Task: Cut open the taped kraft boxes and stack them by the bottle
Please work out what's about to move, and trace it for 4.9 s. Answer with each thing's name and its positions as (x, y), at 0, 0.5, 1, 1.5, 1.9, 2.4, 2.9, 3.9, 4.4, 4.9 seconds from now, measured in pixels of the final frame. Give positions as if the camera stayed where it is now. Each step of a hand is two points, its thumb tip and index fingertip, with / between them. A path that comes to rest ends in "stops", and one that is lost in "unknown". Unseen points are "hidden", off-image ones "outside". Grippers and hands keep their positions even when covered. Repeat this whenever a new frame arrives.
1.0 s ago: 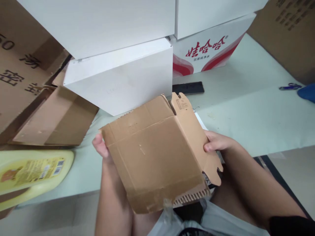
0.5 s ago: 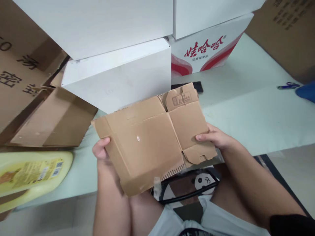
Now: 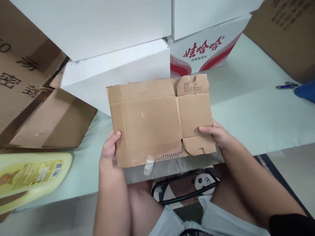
kraft box with torn corrugated edge: (161, 121) (161, 117) (160, 117) (165, 116) (166, 116) (165, 117) (164, 117) (156, 115) (159, 111) (160, 105)
left hand: (121, 130)/(124, 128) (128, 125)/(128, 125) (129, 126)/(127, 126) (131, 124)/(131, 124) (131, 123)/(131, 125) (132, 123)/(131, 125) (137, 128)/(131, 123) (108, 123)/(115, 126) (117, 124)/(112, 137) unknown
right hand: (197, 130)/(191, 122) (193, 126)/(188, 122) (193, 127)/(188, 122) (194, 126)/(190, 121) (194, 126)/(191, 121) (194, 126)/(191, 121) (194, 127)/(190, 122) (196, 123)/(191, 124) (203, 120)/(196, 122) (208, 117)/(205, 121)

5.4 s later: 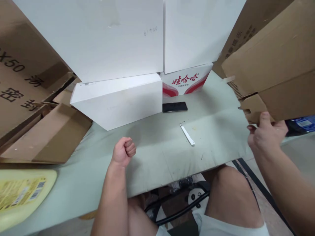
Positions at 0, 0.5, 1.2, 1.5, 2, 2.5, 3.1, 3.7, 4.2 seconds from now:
kraft box with torn corrugated edge: (276, 69) (253, 71) (218, 90) stops
kraft box with clear tape: (48, 134) (48, 134) (48, 134) (48, 134) (69, 139) (101, 164) (157, 170) (155, 165) (156, 131)
left hand: (130, 138)/(121, 147) (136, 137)/(125, 146) (88, 156)/(78, 172) outside outside outside (147, 148)/(148, 133) (162, 153)/(155, 137) (134, 130)/(137, 125)
right hand: (257, 113)/(264, 114) (236, 92)/(233, 92) (161, 127)/(162, 127) (63, 165)/(50, 156) (42, 170)/(48, 160) (79, 218)/(105, 196) (161, 222)/(170, 203) (169, 155)/(161, 154) (182, 137)/(169, 124)

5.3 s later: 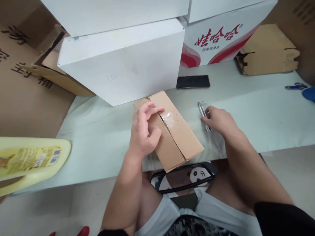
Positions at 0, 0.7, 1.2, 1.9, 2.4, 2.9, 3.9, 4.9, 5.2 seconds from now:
kraft box with clear tape: (170, 131) (163, 134) (159, 135) (162, 134) (160, 134) (153, 139) (170, 108) (174, 128) (175, 126)
white utility knife: (204, 116) (224, 135) (203, 145) (242, 123) (187, 117) hidden hidden hidden hidden
left hand: (155, 130)/(156, 104) (159, 130)/(159, 111) (159, 131)/(155, 112) (159, 129)/(161, 117) (160, 127)/(166, 123) (133, 135)/(142, 137) (137, 116)/(140, 107) (133, 113)/(136, 110) (140, 117)/(136, 118)
right hand: (202, 117)/(203, 115) (207, 123)/(194, 129) (182, 137)/(178, 134) (213, 110)/(220, 111) (187, 122)/(182, 114) (183, 149)/(172, 128) (194, 114)/(202, 98) (203, 115)/(202, 103) (202, 108)/(210, 88)

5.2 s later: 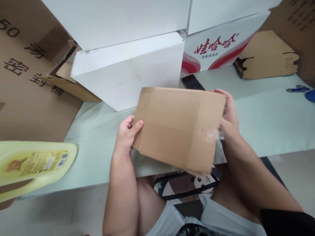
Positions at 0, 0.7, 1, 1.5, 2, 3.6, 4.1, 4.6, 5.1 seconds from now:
kraft box with clear tape: (178, 128) (162, 105) (163, 110) (164, 109) (169, 110) (166, 123) (166, 123) (168, 124) (177, 130)
left hand: (145, 121)/(140, 122) (124, 113)/(128, 116) (122, 116)/(129, 115) (118, 121)/(133, 110) (138, 118)/(138, 117) (125, 115)/(131, 117) (127, 115)/(133, 118) unknown
right hand: (203, 112)/(211, 93) (185, 131)/(184, 132) (189, 123)/(187, 123) (189, 123)/(188, 122) (194, 114)/(195, 123) (207, 110)/(208, 120) (208, 110)/(211, 121) (209, 109)/(214, 122) (222, 110)/(225, 126)

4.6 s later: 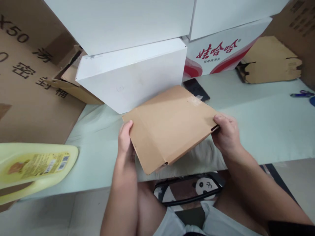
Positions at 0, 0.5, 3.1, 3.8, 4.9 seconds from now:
kraft box with clear tape: (170, 128) (179, 134) (163, 127) (163, 121) (161, 123)
right hand: (212, 114)/(217, 127) (225, 116)/(228, 132) (204, 112)/(206, 118) (203, 113)/(206, 120) (199, 117)/(200, 121)

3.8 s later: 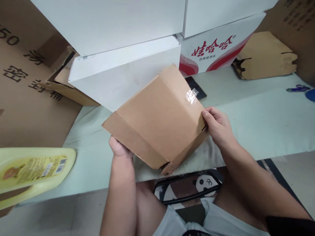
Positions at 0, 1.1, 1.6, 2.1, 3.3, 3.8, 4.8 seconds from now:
kraft box with clear tape: (158, 121) (157, 122) (160, 131) (166, 112) (162, 112) (163, 111) outside
left hand: (118, 125)/(123, 124) (112, 120)/(122, 116) (111, 116)/(125, 116) unknown
right hand: (199, 111)/(202, 118) (195, 115)/(196, 119) (190, 120)/(189, 114) (195, 114)/(196, 114) (190, 124)/(184, 127) (192, 121)/(186, 118) (274, 102)/(279, 97)

